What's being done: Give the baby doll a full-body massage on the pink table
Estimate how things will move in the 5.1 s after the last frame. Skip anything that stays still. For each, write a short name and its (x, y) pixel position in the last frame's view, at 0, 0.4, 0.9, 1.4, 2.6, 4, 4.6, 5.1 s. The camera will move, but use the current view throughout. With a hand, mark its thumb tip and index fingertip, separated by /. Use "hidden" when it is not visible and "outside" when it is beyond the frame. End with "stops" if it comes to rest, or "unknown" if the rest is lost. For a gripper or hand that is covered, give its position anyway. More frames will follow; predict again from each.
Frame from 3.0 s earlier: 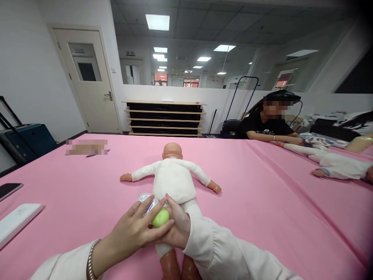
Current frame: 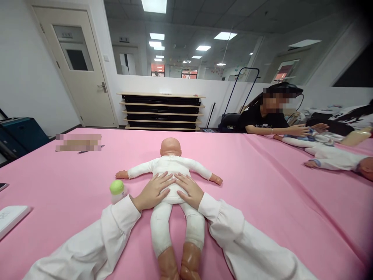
left hand: (171, 190)/(177, 179) (156, 167)/(159, 164) (162, 165)/(158, 158) (146, 159)/(138, 152) (169, 178)/(161, 167) (158, 171)/(160, 167) (174, 170)/(166, 154) (162, 157)/(162, 155)
right hand: (176, 192)/(170, 179) (191, 168)/(187, 164) (183, 169)/(186, 160) (204, 165)/(207, 160) (177, 178)/(185, 170) (185, 170)/(184, 172) (171, 166)/(177, 158) (179, 157)/(178, 159)

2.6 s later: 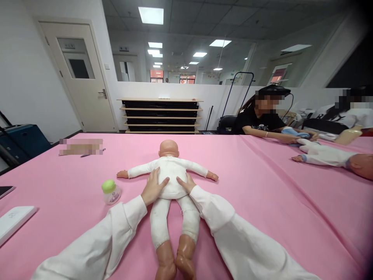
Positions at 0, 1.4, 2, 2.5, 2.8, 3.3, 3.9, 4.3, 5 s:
left hand: (166, 178)/(159, 168) (156, 172)/(158, 168) (172, 171)/(164, 156) (160, 159)/(161, 157) (167, 163)/(162, 159) (157, 160)/(161, 162) (160, 161)/(162, 160) (166, 163)/(162, 158) (167, 163)/(163, 160)
right hand: (175, 178)/(182, 171) (183, 171)/(181, 172) (169, 167)/(175, 160) (177, 159)/(175, 161) (168, 164)/(176, 161) (179, 158)/(176, 162) (177, 159)/(177, 161) (171, 161)/(177, 161) (170, 161)/(176, 161)

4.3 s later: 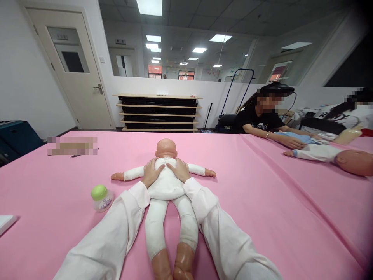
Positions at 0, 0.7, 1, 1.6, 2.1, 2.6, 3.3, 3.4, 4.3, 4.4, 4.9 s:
left hand: (163, 164)/(159, 158) (164, 164)/(159, 161) (158, 161)/(159, 161) (143, 164)/(145, 161) (142, 168)/(144, 169) (167, 178)/(169, 165) (172, 198)/(179, 186) (181, 195)/(187, 185) (161, 172)/(162, 163) stops
right hand: (168, 162)/(175, 161) (168, 162)/(174, 162) (174, 160)/(174, 162) (186, 165)/(188, 161) (189, 165)/(189, 162) (167, 185)/(165, 170) (178, 195)/(184, 175) (179, 194)/(185, 174) (163, 177)/(160, 167) (161, 173)/(160, 163) (175, 182)/(179, 171)

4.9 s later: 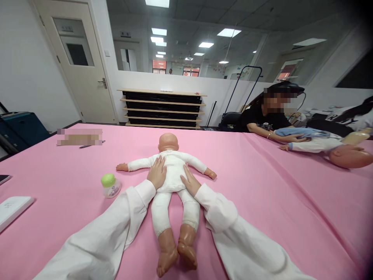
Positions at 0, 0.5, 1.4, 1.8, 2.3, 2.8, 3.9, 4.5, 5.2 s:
baby doll with white cloth body: (171, 177) (171, 178) (171, 178) (171, 178) (171, 178) (171, 178) (169, 180) (173, 179) (173, 187)
left hand: (166, 166)/(165, 158) (165, 166)/(165, 158) (164, 168)/(165, 160) (167, 196)/(168, 179) (167, 220)/(175, 225) (172, 224)/(183, 214) (171, 243)/(181, 248) (170, 161)/(172, 153) (169, 197)/(174, 195)
right hand: (179, 175)/(183, 165) (191, 243)/(179, 238) (183, 217)/(176, 223) (184, 213)/(178, 218) (183, 212)/(178, 217) (184, 211)/(179, 216) (163, 174)/(159, 163) (173, 160)/(171, 151) (186, 201)/(182, 201)

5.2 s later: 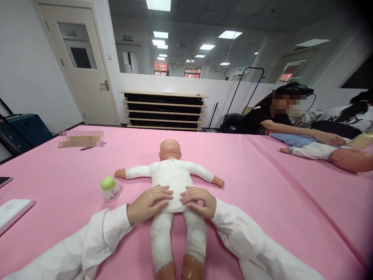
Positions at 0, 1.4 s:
baby doll with white cloth body: (173, 191) (172, 179)
left hand: (168, 202)/(174, 199) (165, 189)/(173, 180)
right hand: (186, 206)/(182, 206) (174, 187)/(169, 178)

